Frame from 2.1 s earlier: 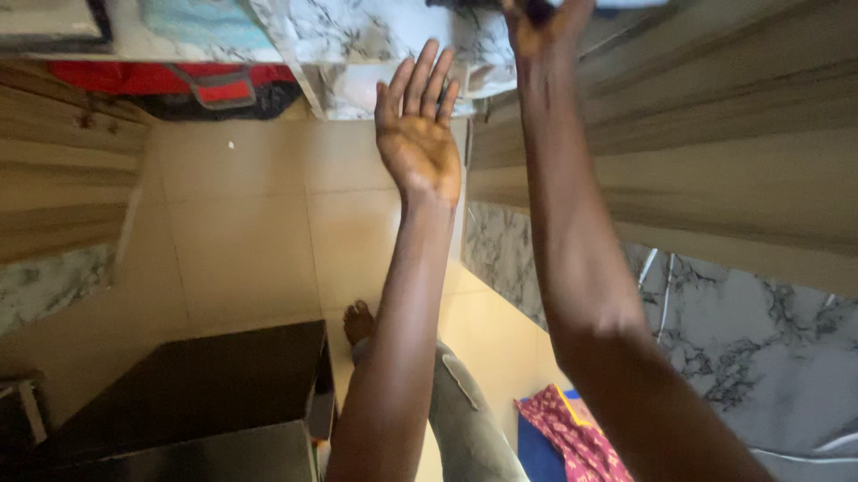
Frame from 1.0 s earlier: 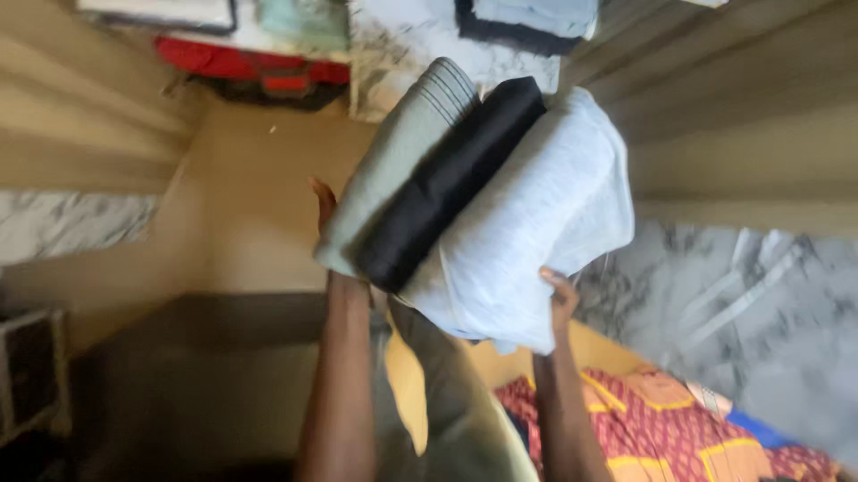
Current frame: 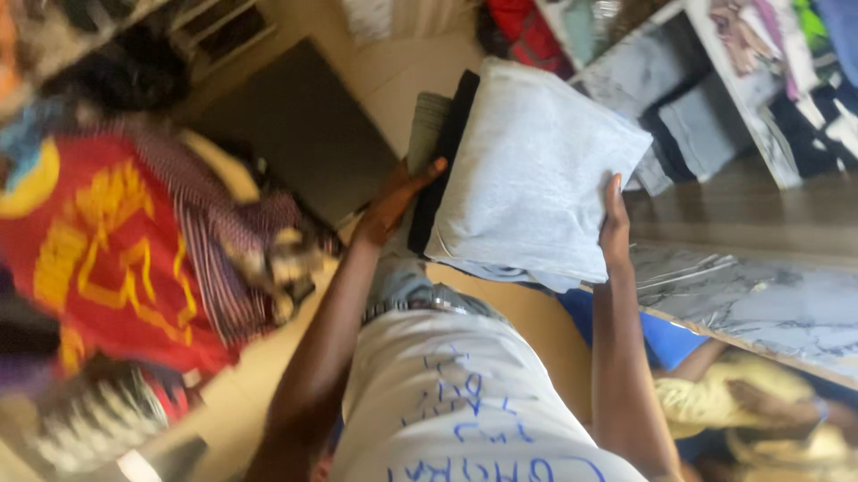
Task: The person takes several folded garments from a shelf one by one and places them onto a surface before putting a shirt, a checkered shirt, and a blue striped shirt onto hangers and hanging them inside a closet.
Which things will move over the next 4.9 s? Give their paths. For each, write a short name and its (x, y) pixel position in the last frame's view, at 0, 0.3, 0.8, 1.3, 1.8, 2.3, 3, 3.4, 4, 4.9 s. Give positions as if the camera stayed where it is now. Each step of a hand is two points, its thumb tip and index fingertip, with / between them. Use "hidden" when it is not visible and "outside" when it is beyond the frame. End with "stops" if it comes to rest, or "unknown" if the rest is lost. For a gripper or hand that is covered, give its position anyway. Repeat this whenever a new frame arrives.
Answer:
stack of folded jeans (light blue, black, olive): (523, 181) (431, 214) (215, 360) outside outside (15, 302) stops
left hand: (442, 166)/(442, 147) (332, 261)/(333, 242) (154, 437)/(171, 396) outside outside outside (186, 348)/(242, 341) (376, 304)/(427, 313) (544, 133)/(583, 153) (617, 58)/(646, 67)
right hand: (613, 197)/(615, 176) (530, 186)/(517, 168) (246, 306)/(234, 297) outside outside (45, 384)/(4, 388) (396, 371)/(367, 348) (527, 380)/(503, 358) (647, 240)/(634, 211) (665, 161)/(658, 147)

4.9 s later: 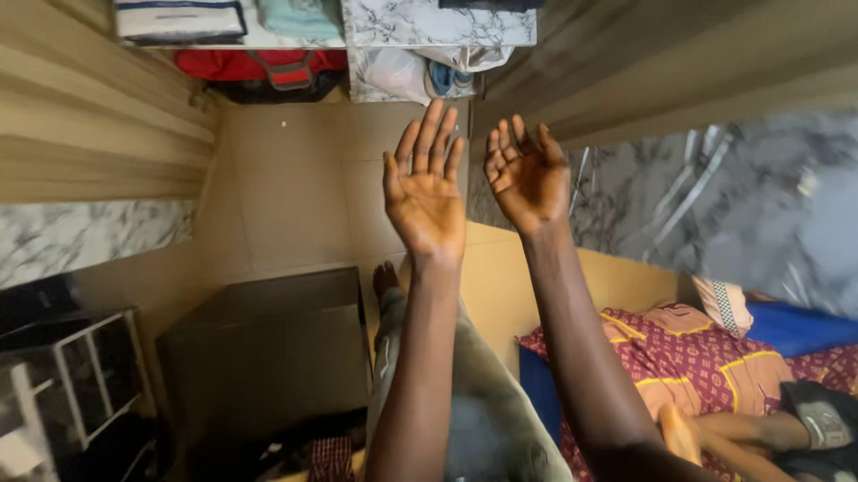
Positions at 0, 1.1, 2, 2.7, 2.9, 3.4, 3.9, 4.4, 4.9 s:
folded pale frayed denim and dark garment stack: (489, 4) outside (466, 158) (437, 269) (418, 282) (410, 376) outside outside outside
left hand: (383, 153)/(417, 116) (429, 77)/(446, 58) (362, 222)/(345, 213) (308, 400)/(325, 354) outside/(350, 406) outside outside outside outside
right hand: (543, 127)/(519, 121) outside (502, 199)/(489, 191) (525, 339)/(504, 330) (528, 347)/(502, 336) (532, 481)/(490, 459) outside outside outside

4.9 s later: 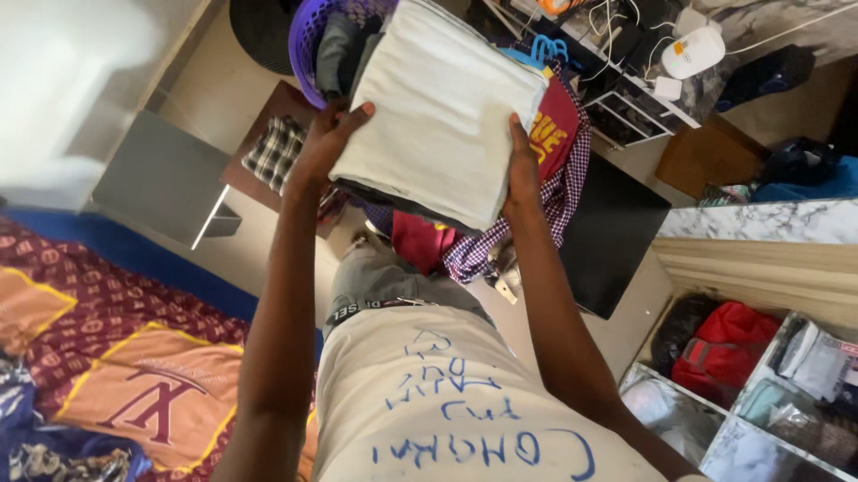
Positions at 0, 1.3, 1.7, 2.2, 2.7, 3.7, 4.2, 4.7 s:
folded pale frayed denim and dark garment stack: (442, 114) (368, 56) (368, 56) (368, 56) hidden hidden hidden hidden
left hand: (368, 106)/(353, 100) (448, 84)/(483, 107) (608, 179)/(637, 217) (710, 378)/(726, 408) outside outside outside outside
right hand: (513, 118)/(497, 114) (553, 153)/(527, 121) (663, 351)/(655, 301) outside outside outside outside outside

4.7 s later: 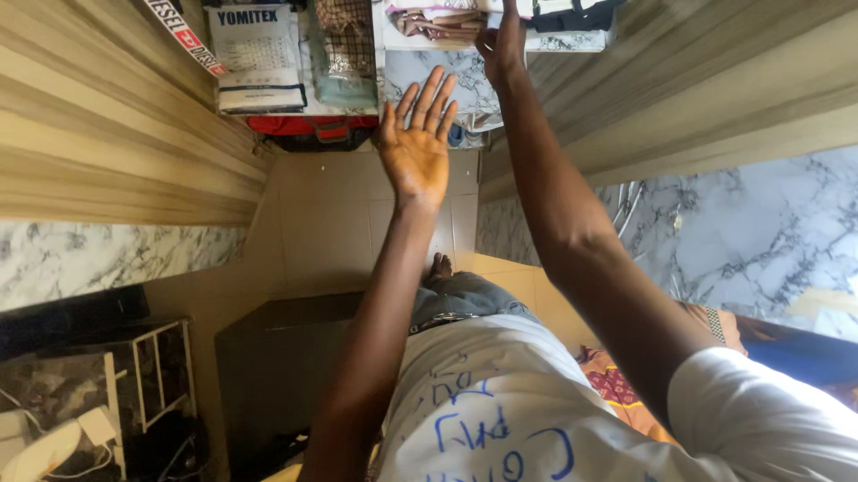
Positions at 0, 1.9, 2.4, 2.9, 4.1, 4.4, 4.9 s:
stack of folded clothes topped by a blue embroidered shirt: hidden outside outside outside (509, 1) (504, 38) (474, 107)
left hand: (386, 107)/(416, 88) (369, 95)/(395, 85) (382, 94)/(405, 87) outside outside (447, 48)/(468, 52) (424, 128)/(444, 132)
right hand: outside/(492, 5) outside outside outside (530, 16)/(542, 12) (527, 98)/(530, 86) (553, 126)/(520, 108)

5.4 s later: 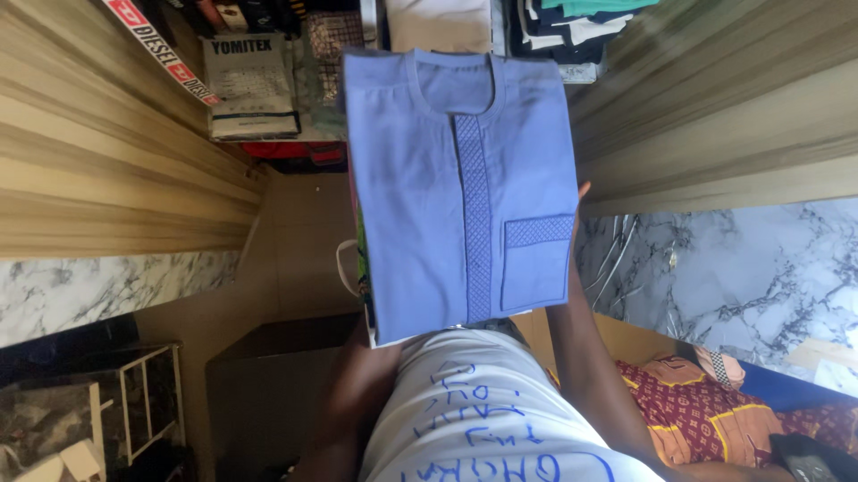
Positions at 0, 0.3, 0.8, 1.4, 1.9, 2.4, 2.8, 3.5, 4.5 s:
stack of folded clothes topped by a blue embroidered shirt: (463, 194) (456, 214) (450, 242) (422, 334) (398, 480) outside outside outside outside
left hand: (416, 198)/(435, 199) (408, 215)/(429, 212) (403, 293)/(420, 278) (381, 456)/(384, 412) outside outside outside outside outside
right hand: (583, 190)/(536, 168) (569, 212)/(521, 198) (547, 237)/(502, 236) (489, 304)/(456, 315) (434, 448)/(421, 455) outside outside outside outside

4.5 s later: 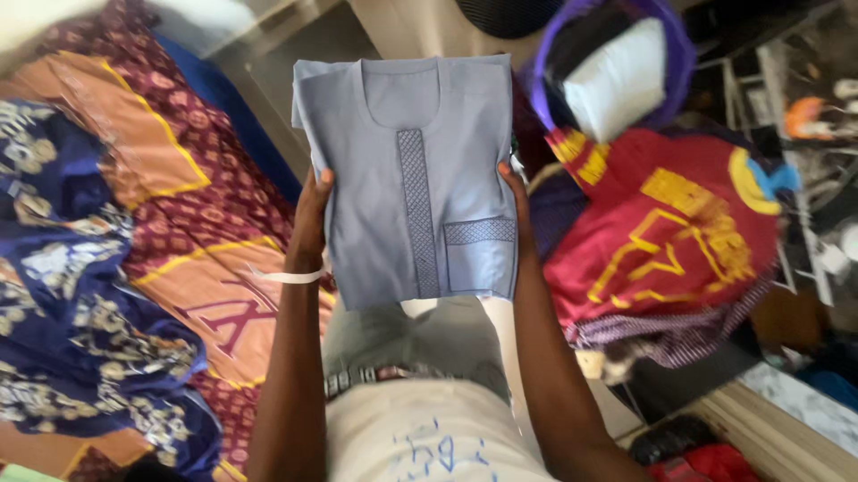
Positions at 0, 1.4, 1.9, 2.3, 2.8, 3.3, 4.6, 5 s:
stack of folded clothes topped by a blue embroidered shirt: (413, 181) (339, 83) (339, 83) (339, 83) hidden hidden hidden hidden
left hand: (324, 169)/(332, 147) (566, 108)/(635, 112) (808, 439)/(851, 468) outside outside outside outside outside
right hand: (505, 171)/(489, 170) (693, 235)/(674, 180) outside outside outside outside outside outside

